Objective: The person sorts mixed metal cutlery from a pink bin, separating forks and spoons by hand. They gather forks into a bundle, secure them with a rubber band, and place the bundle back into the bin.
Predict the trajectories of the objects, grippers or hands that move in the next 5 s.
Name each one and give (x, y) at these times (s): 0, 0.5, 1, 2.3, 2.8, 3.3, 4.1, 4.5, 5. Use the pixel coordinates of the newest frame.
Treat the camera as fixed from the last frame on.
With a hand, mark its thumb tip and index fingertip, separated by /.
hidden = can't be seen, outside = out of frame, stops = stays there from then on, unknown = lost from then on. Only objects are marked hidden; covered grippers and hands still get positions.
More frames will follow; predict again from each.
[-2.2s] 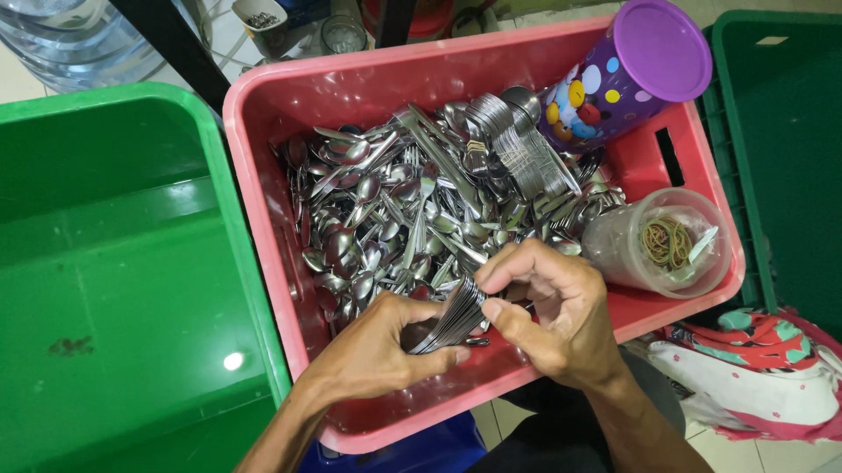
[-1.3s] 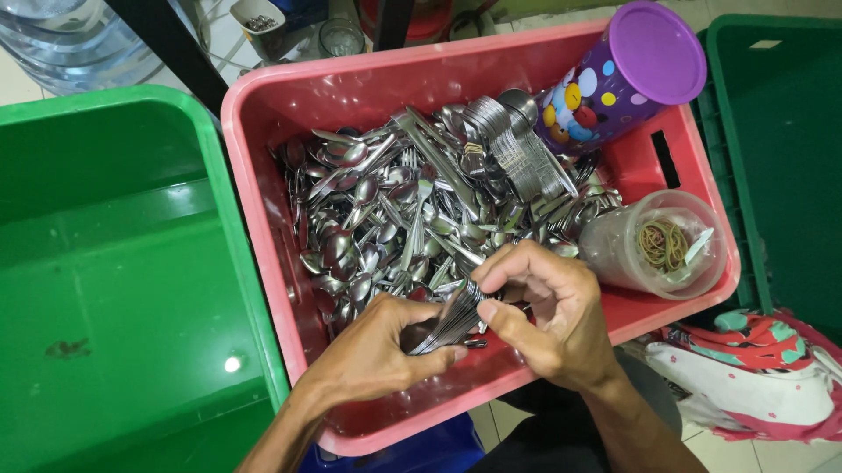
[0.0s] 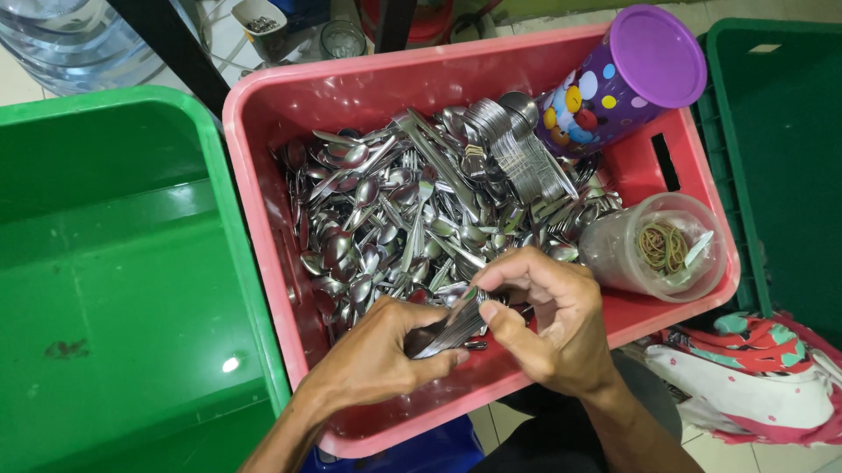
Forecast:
bundle of stacked metal cutlery: (449, 328) (451, 328) (461, 318) (311, 228) (300, 231) (296, 231) (373, 250) (393, 280) (412, 282)
single metal spoon: hidden hidden hidden hidden hidden hidden (419, 302) (402, 301) hidden
left hand: (461, 356)/(450, 361) (460, 357)/(442, 363) (468, 369)/(455, 366) (351, 228)/(353, 220) (325, 219)/(338, 222) (321, 219)/(335, 222) (386, 265)/(373, 274) (386, 245)/(396, 245) (407, 300)/(431, 303)
right hand: (485, 303)/(482, 290) (482, 303)/(478, 294) (456, 237)/(447, 279) outside (657, 169)/(650, 176) (538, 254)/(539, 258) (453, 267)/(443, 271) (423, 259)/(421, 258) (392, 231)/(392, 228)

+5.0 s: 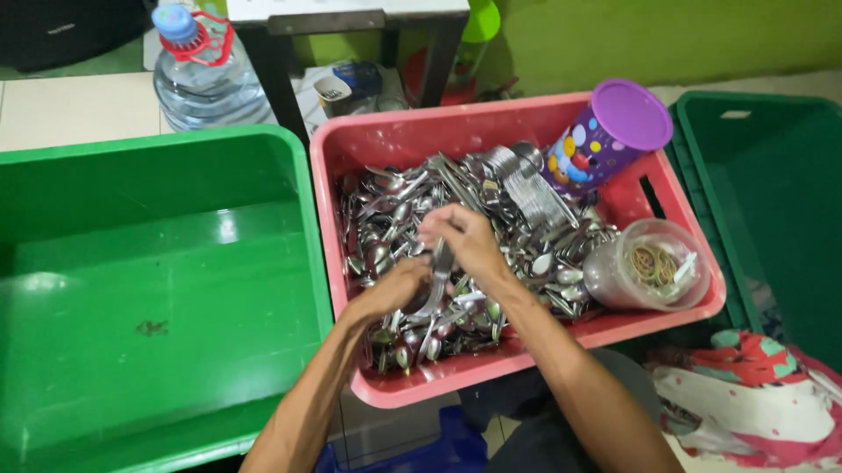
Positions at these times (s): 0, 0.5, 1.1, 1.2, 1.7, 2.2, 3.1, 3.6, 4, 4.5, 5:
bundle of stacked metal cutlery: (438, 269) (451, 273) (400, 238) (403, 240) (411, 244) (407, 240) (408, 240) (411, 241) (446, 262) (401, 233) (390, 231)
tan rubber band: hidden hidden hidden hidden (669, 246) (430, 240) hidden hidden hidden (422, 251) (438, 241)
left hand: (434, 286)/(453, 293) (470, 297)/(457, 303) (422, 243)/(385, 238) (421, 250)/(422, 248) (435, 261)/(435, 257) (443, 241)/(431, 275) (437, 261)/(441, 257) (439, 251)/(431, 277) (456, 294)/(442, 305) (427, 246)/(423, 240) (415, 230)/(423, 225)
right hand: (426, 224)/(425, 224) (440, 201)/(458, 239) (662, 248)/(651, 245) (646, 259)/(643, 250) (672, 231)/(665, 226) (443, 235)/(437, 226) (453, 223)/(459, 247) (456, 252)/(429, 228) (436, 245)/(441, 228) (437, 269)/(446, 279) (463, 254)/(468, 265)

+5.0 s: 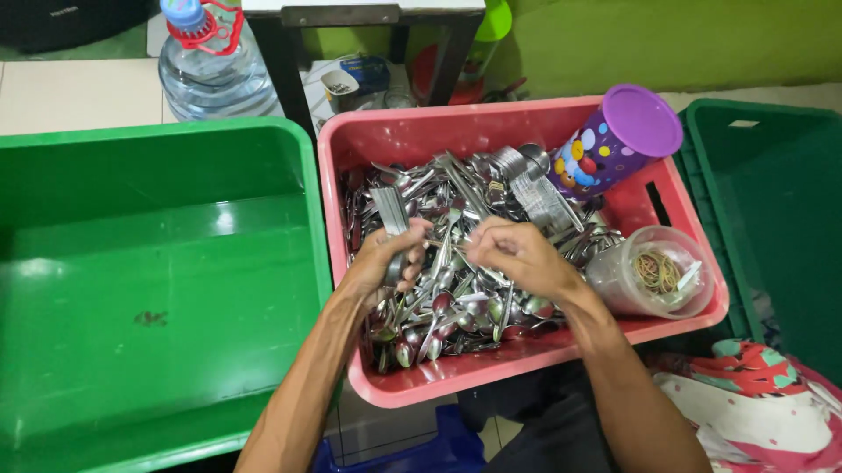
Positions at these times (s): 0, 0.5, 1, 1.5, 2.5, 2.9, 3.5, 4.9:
bundle of stacked metal cutlery: (396, 230) (452, 266) (412, 237) (392, 223) (407, 229) (445, 248) (411, 232) (430, 241)
tan rubber band: (445, 242) (458, 249) (437, 243) (441, 237) (447, 225) (460, 237) (436, 242) (432, 254)
left hand: (422, 231)/(430, 225) (449, 284)/(448, 284) (432, 247)/(435, 244) (411, 215)/(429, 223) (429, 228)/(434, 232) (460, 262)/(455, 266) (425, 226)/(433, 239) (443, 254)/(439, 268)
right hand: (470, 257)/(475, 267) (464, 221)/(459, 227) (459, 237)/(457, 260) (485, 215)/(487, 224) (465, 218)/(460, 224) (481, 214)/(470, 218) (440, 260)/(451, 268) (439, 262)/(453, 269)

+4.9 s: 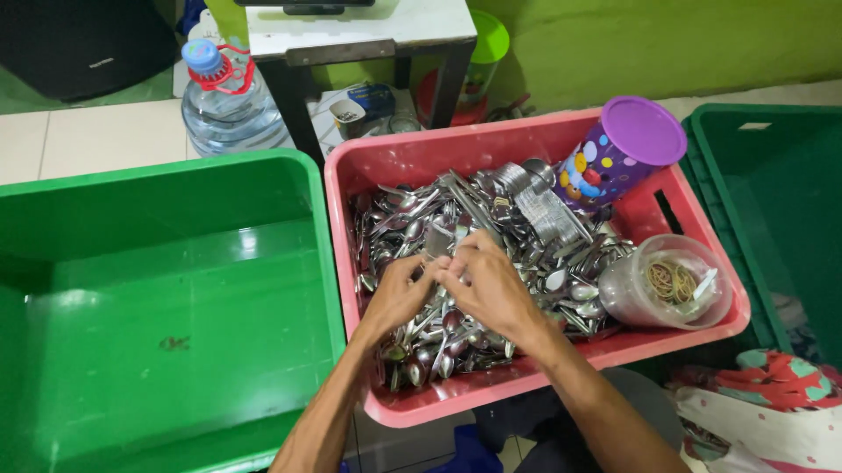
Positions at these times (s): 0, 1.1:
tan rubber band: (434, 267) (457, 240)
left hand: (445, 266)/(443, 280) (425, 240)/(453, 247)
right hand: (441, 274)/(456, 280) (482, 226)/(477, 235)

